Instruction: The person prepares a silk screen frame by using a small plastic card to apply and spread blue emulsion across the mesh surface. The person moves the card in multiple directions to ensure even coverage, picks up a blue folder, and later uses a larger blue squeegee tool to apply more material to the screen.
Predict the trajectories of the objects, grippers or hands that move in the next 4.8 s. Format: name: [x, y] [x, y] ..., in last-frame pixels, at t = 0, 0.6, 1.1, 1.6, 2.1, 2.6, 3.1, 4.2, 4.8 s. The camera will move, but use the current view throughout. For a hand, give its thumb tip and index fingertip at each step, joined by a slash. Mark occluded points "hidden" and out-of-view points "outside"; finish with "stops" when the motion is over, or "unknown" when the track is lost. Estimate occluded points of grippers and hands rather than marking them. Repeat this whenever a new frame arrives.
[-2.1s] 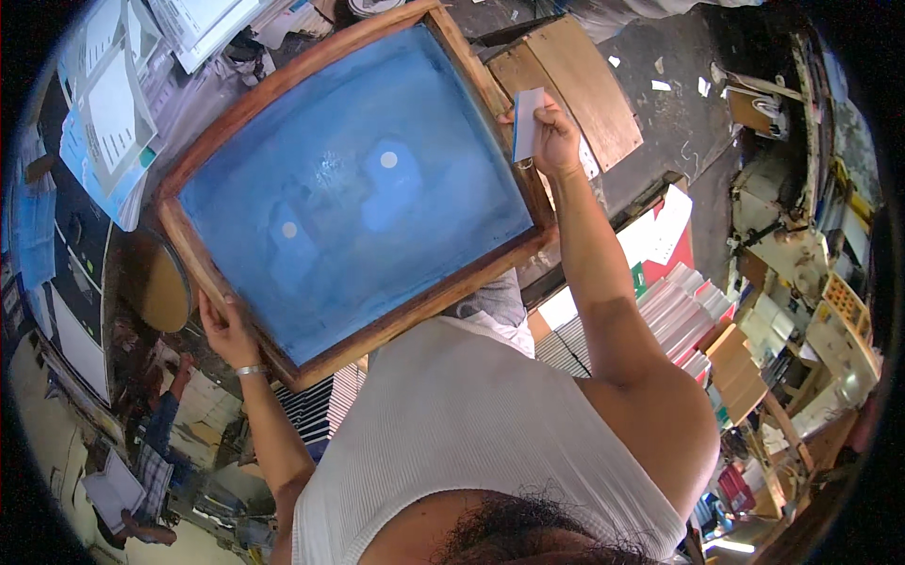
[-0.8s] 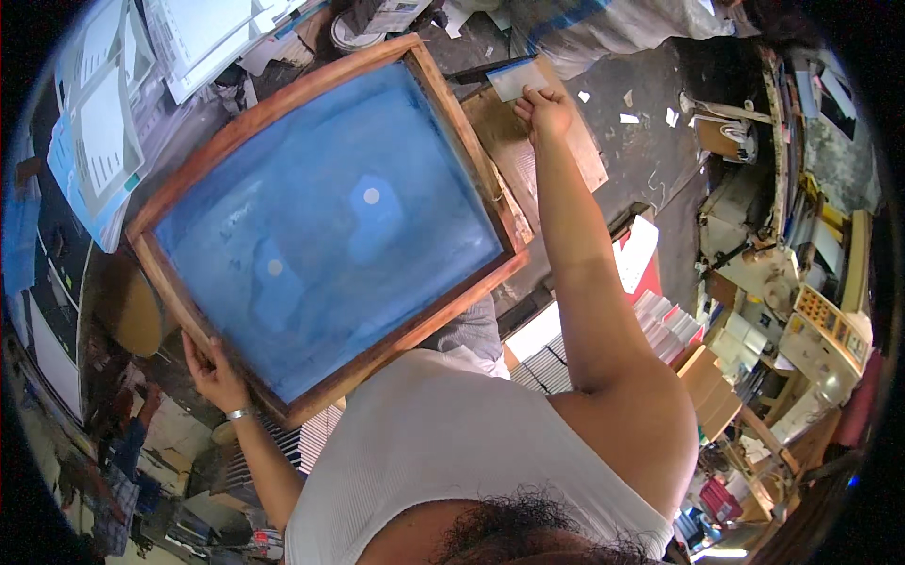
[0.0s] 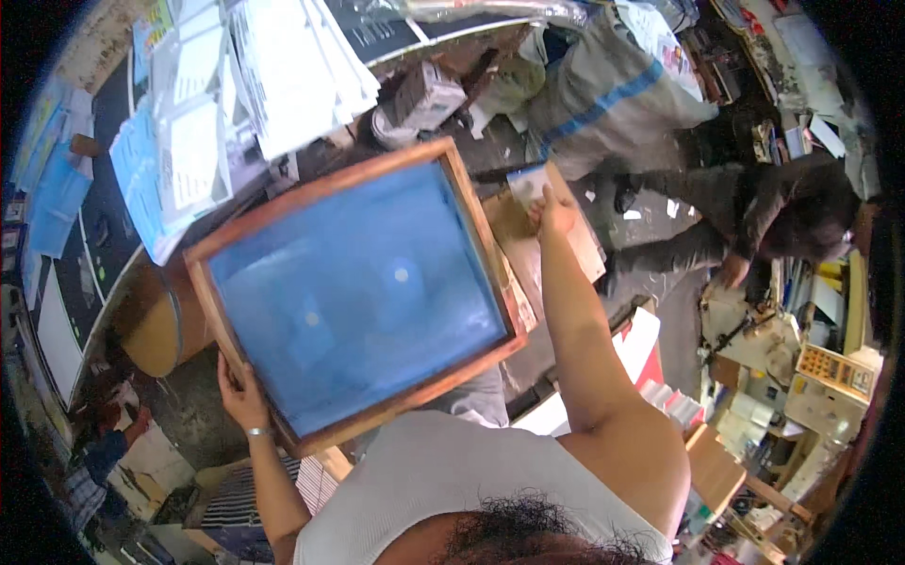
right hand: [547, 185]/[549, 195] [571, 32]/[569, 39] outside/[589, 7] [601, 0]/[595, 12] [602, 6]/[594, 16] [596, 8]/[589, 16] [601, 13]/[590, 20] [574, 15]/outside [583, 20]/outside

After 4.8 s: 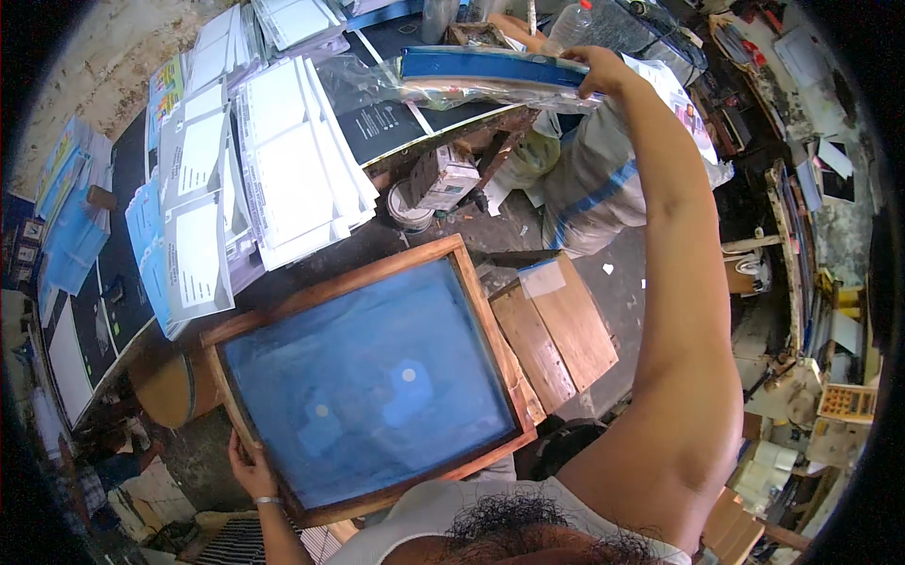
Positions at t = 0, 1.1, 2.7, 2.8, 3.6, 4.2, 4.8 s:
wooden silk screen frame with blue mesh: [368, 381] [374, 387] [377, 397] [376, 397] [370, 393] [372, 397] [376, 387]
long blue emulsion scoop coater: [493, 66] [591, 33] [434, 340] [431, 340] [391, 336] [377, 331] [455, 293]
left hand: [255, 444]/[234, 430] [262, 434]/[241, 422] [276, 433]/[257, 421] stops
right hand: [589, 96]/[564, 58] [658, 67]/[636, 39] [556, 359]/[538, 312] [550, 359]/[532, 312] [497, 350]/[479, 301] [499, 344]/[472, 298] [575, 332]/[563, 276]

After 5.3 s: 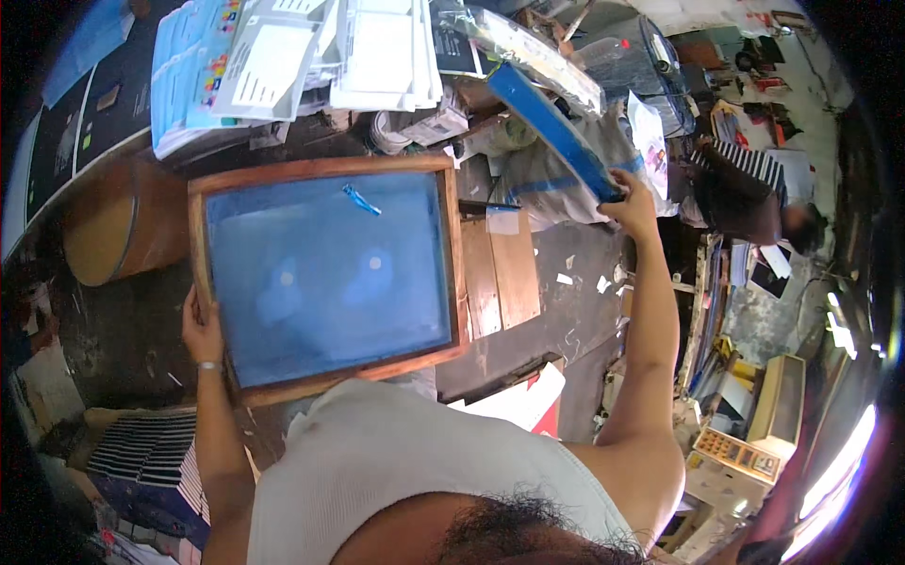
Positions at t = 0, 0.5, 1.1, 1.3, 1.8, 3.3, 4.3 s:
long blue emulsion scoop coater: [557, 130] [559, 61] [549, 54] [546, 61] [546, 61] [538, 49] [568, 59]
right hand: [604, 209]/[612, 172] [594, 120]/[599, 98] [582, 111]/[599, 80] [578, 94]/[607, 80] [384, 224]/[388, 205] [555, 81]/[575, 59] [599, 113]/[606, 85]

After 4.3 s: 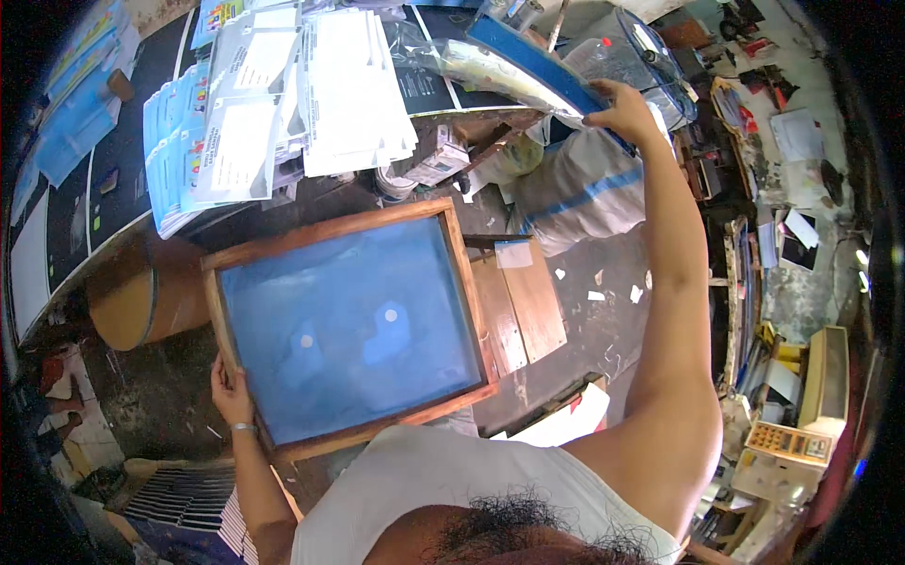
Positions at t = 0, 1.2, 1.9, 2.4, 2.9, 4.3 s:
long blue emulsion scoop coater: [547, 71] [409, 264] [396, 262] stops
left hand: [238, 369]/[221, 355] [246, 355]/[228, 342] stops
right hand: [592, 122]/[594, 89] [482, 301]/[480, 256] [471, 293]/[464, 250] [467, 293]/[464, 244] [467, 291]/[464, 243] [473, 301]/[467, 253]

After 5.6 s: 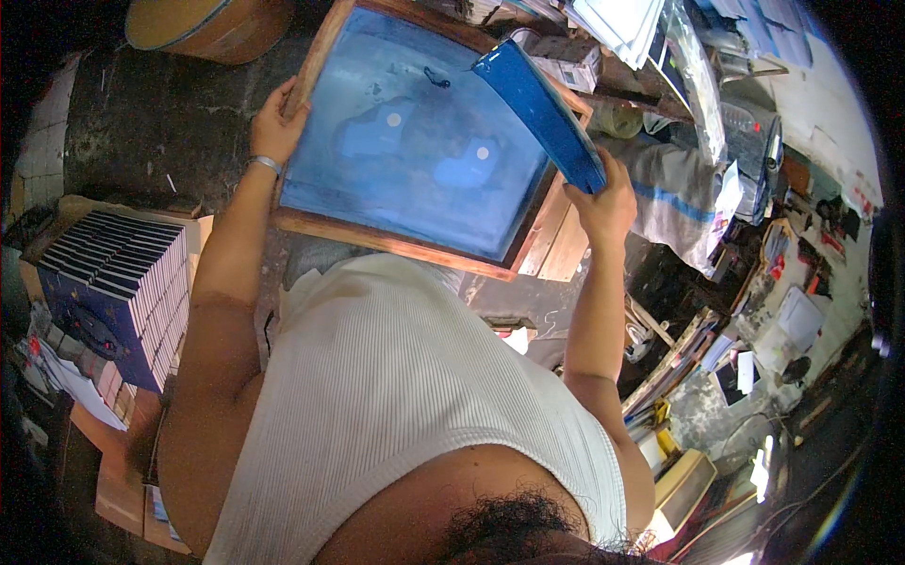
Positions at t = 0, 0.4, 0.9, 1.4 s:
long blue emulsion scoop coater: [543, 112] [553, 133] [568, 133] [600, 142]
right hand: [574, 189]/[601, 150] [580, 207]/[607, 171] [588, 213]/[618, 177] [619, 232]/[647, 192]

